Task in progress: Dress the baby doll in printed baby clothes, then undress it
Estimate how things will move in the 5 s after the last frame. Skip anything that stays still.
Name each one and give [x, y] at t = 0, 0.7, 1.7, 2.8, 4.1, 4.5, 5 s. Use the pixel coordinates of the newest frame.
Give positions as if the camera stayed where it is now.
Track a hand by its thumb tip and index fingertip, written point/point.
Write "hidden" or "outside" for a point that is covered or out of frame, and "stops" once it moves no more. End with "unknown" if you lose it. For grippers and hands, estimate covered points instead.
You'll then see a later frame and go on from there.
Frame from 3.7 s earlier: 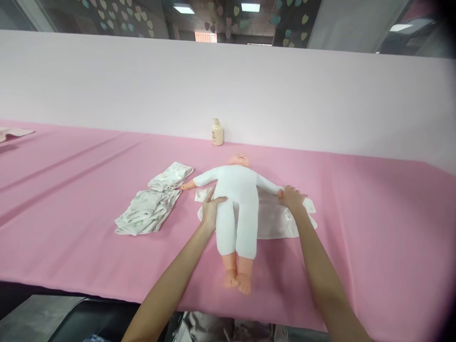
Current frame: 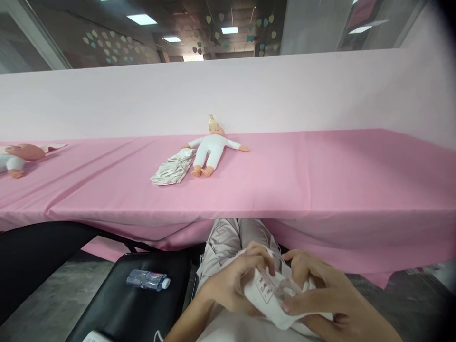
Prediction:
yellow-print white baby shirt: [274, 294] [268, 267] [244, 233] [251, 212] [272, 224] [278, 241] [263, 236]
left hand: [269, 330]/[262, 282] [252, 256]/[248, 257] [217, 207]/[217, 206] [224, 197]/[234, 186] [245, 226]/[248, 235] [244, 240]/[245, 253] [256, 218]/[246, 222]
right hand: [296, 310]/[284, 315] [293, 239]/[286, 238] [282, 207]/[279, 208] [277, 199]/[273, 201] [293, 192]/[297, 203] [296, 218]/[319, 218] [307, 218]/[338, 231]

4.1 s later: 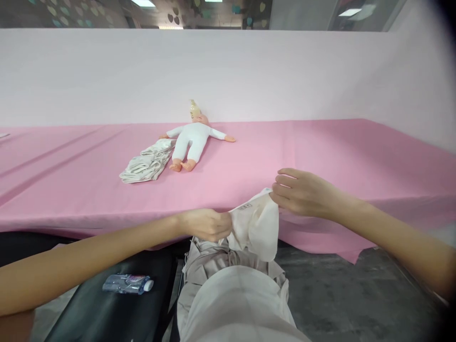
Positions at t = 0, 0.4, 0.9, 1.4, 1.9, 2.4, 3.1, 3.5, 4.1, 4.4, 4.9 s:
yellow-print white baby shirt: [255, 226] [260, 250] [241, 252] [244, 239] [243, 230] [239, 216] [238, 212] [230, 232] [234, 231] [213, 235] [233, 210]
left hand: [227, 229]/[230, 237] [221, 253]/[224, 265] [232, 233]/[223, 232] [227, 200]/[219, 199] [225, 208]/[225, 203] [225, 195]/[219, 193] [228, 182]/[215, 183] [244, 188]/[241, 201] [234, 220]/[226, 194] [218, 205]/[213, 200] [200, 208]/[198, 200]
right hand: [278, 192]/[282, 203] [281, 222]/[304, 220] [292, 227]/[325, 240] [257, 209]/[283, 205] [263, 205]/[254, 205] [260, 203]/[268, 206] [257, 182]/[260, 182] [244, 197]/[252, 209] [238, 225]/[236, 217] [228, 232]/[238, 217] [268, 201]/[257, 198]

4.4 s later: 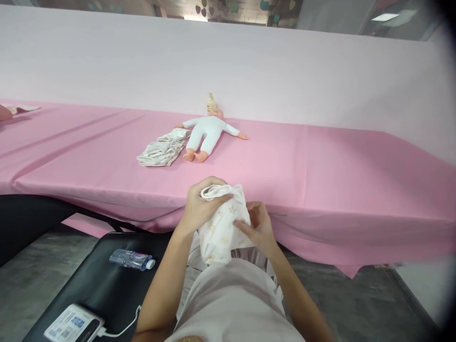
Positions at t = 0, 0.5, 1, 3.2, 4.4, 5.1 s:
yellow-print white baby shirt: [223, 223] [246, 202] [254, 204] [238, 237] [223, 231] [231, 218]
left hand: [232, 195]/[227, 190] [214, 195]/[212, 188] [205, 186]/[209, 186] [231, 220]/[226, 194] [215, 225]/[210, 217] [217, 211]/[221, 204]
right hand: [237, 223]/[247, 211] [280, 198]/[269, 194] [292, 192]/[278, 195] [253, 217]/[252, 202] [228, 216]/[219, 211] [235, 222]/[232, 215]

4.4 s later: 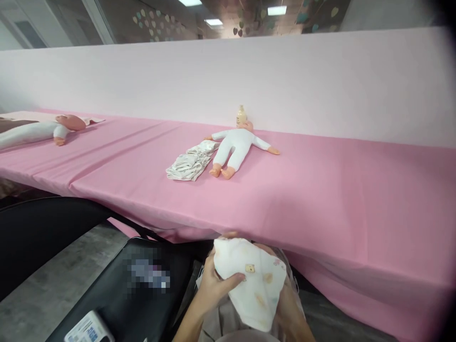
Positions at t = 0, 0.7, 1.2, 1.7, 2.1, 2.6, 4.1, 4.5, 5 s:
yellow-print white baby shirt: [251, 280] [260, 258] [208, 161] [203, 147] [200, 140] stops
green-print white baby shirt: [188, 165] [188, 165] [188, 165] [188, 165] [181, 166] [187, 168] [299, 136] [279, 128] [278, 135]
folded green-print baby pants: hidden hidden hidden hidden hidden [190, 180] [378, 199] stops
left hand: [242, 272]/[235, 254] [246, 251]/[250, 240] [205, 213]/[197, 196] [176, 215]/[172, 205] [182, 207]/[181, 197] [192, 206]/[193, 199] [291, 148]/[290, 131] [283, 120]/[282, 125] [249, 128]/[256, 124]
right hand: [260, 264]/[248, 250] [267, 270]/[260, 252] [212, 159]/[213, 154] unknown

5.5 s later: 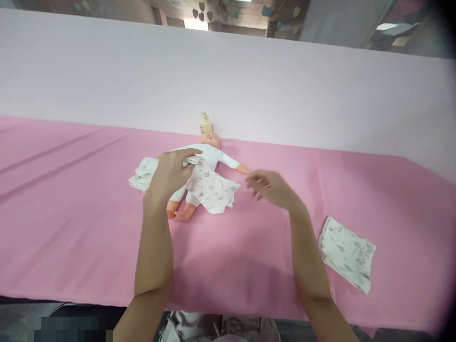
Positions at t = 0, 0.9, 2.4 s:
green-print white baby shirt: [211, 186] [209, 182] [223, 203]
left hand: [194, 163]/[204, 156] [185, 164]/[196, 153] [214, 155]/[220, 150]
right hand: [251, 184]/[250, 187] [236, 176]/[232, 179] [243, 189]/[236, 182]

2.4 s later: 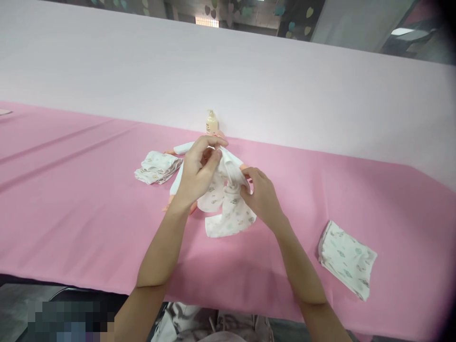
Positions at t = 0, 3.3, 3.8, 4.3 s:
baby doll with white body: [194, 160] [194, 160] [198, 154] [189, 138]
green-print white baby shirt: [228, 199] [253, 194] [257, 193] [257, 193]
left hand: [221, 151]/[227, 146] [237, 181]/[235, 175] [205, 159]/[196, 151] [208, 146]/[202, 142]
right hand: [247, 187]/[240, 180] [262, 178]/[262, 173] unknown

